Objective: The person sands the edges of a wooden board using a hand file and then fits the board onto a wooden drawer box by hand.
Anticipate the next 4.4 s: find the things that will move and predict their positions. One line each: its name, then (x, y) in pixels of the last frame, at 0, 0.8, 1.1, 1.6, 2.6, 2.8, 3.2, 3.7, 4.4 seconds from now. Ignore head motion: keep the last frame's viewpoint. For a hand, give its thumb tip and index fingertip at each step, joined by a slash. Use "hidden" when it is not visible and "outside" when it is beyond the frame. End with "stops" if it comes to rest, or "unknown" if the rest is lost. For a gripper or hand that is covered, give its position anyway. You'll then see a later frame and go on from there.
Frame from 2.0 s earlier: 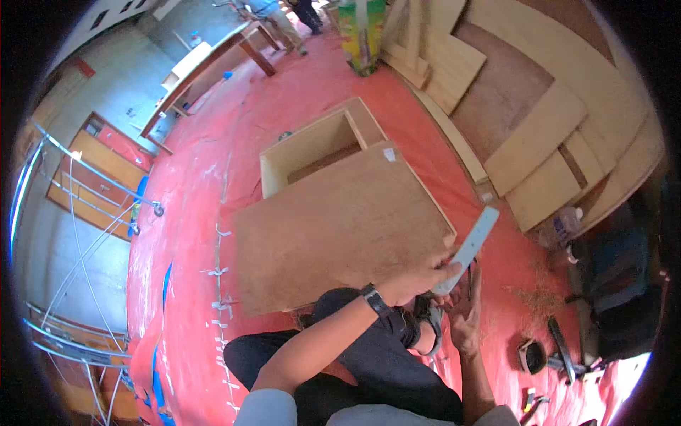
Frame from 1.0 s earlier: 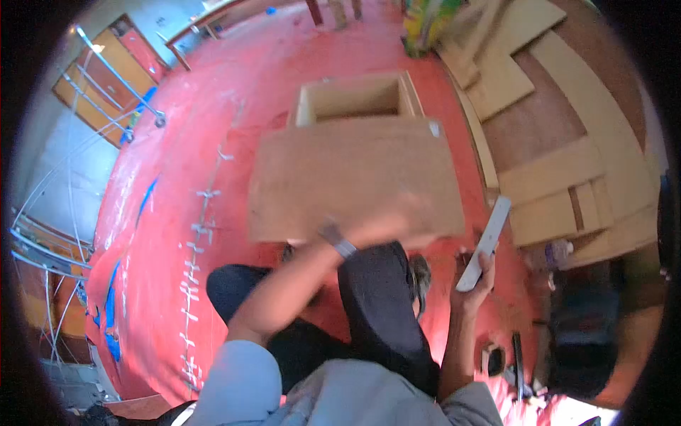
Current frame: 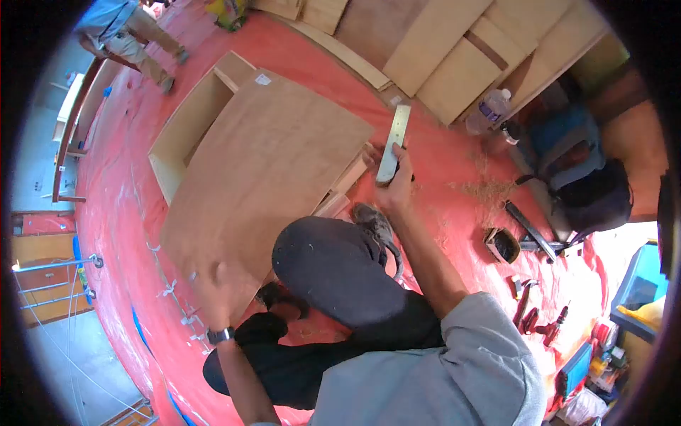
brown plywood board: (266, 176) (266, 177) (277, 177) (275, 173) (282, 172) stops
long gray hand file: (394, 143) (383, 118) (384, 121) (379, 129) (382, 97) (386, 87) (386, 75) (413, 107) (447, 140)
left hand: (224, 269)/(203, 258) (198, 257)/(176, 254) (215, 268)/(190, 266) (305, 152)/(294, 132) (321, 138)/(308, 110) (321, 135)/(308, 107) (321, 135)/(308, 109) (323, 136)/(308, 110) (454, 145)/(461, 160)
right hand: (399, 145)/(386, 142) (391, 124)/(376, 119) (393, 127)/(377, 125) (385, 137)/(367, 132) (386, 106)/(372, 104) (392, 94)/(378, 92) (392, 79)/(384, 82) (425, 115)/(402, 109) (449, 179)/(458, 144)

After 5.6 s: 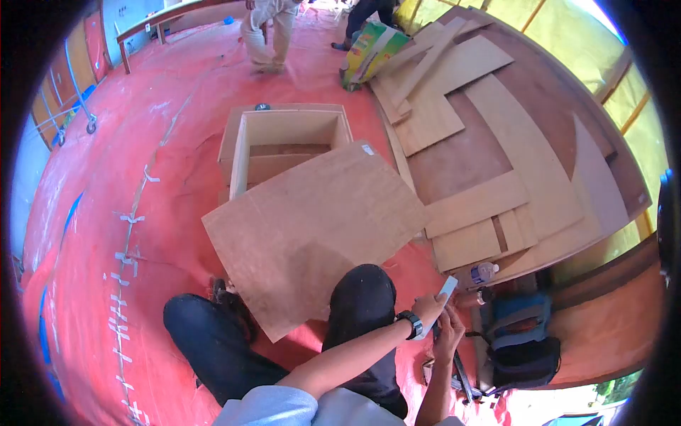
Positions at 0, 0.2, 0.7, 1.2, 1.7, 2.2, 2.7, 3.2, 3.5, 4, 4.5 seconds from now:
long gray hand file: (442, 297) (443, 300) (449, 295) (465, 295) (460, 296) (462, 293) (458, 292) (462, 288) (464, 293) (457, 296) (428, 322)
left hand: (445, 295)/(436, 305) (446, 297)/(434, 305) (448, 305)/(440, 296) (455, 308)/(460, 288) (460, 311)/(462, 296) (460, 308)/(447, 278) (456, 305)/(448, 290) (455, 301)/(449, 288) (457, 303)/(453, 294) (446, 302)/(445, 300) (466, 265)/(454, 268)
right hand: (444, 311)/(441, 303) (443, 312)/(437, 307) (440, 316)/(439, 314) (460, 305)/(458, 295) (454, 309)/(451, 298) (455, 309)/(452, 298) (444, 303)/(447, 300) (446, 293)/(448, 291) (441, 290)/(444, 288) (429, 294)/(432, 291) (412, 311)/(414, 307)

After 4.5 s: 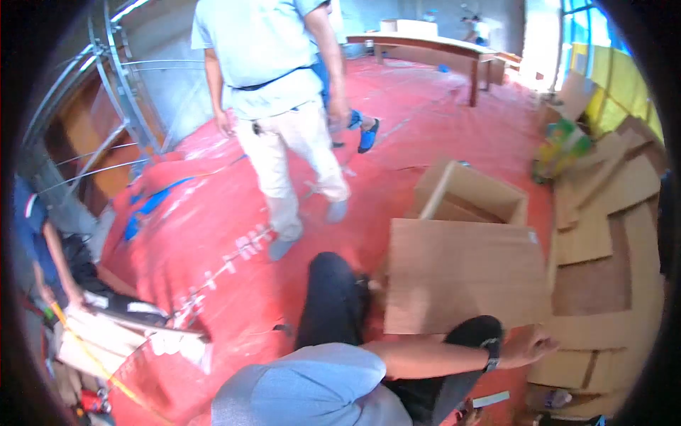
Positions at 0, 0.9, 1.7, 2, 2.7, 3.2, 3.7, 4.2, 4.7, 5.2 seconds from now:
left hand: (551, 346)/(542, 347) (368, 245)/(370, 238) (379, 214)/(373, 209) (366, 239)/(365, 234) (344, 252)/(339, 250) (352, 245)/(347, 242) (347, 245)/(342, 242) stops
right hand: (486, 383)/(490, 382) (498, 350)/(500, 349) (507, 303)/(510, 302) (513, 279)/(517, 278) (520, 242)/(525, 243) (490, 245)/(494, 239) (475, 248)/(481, 241) stops

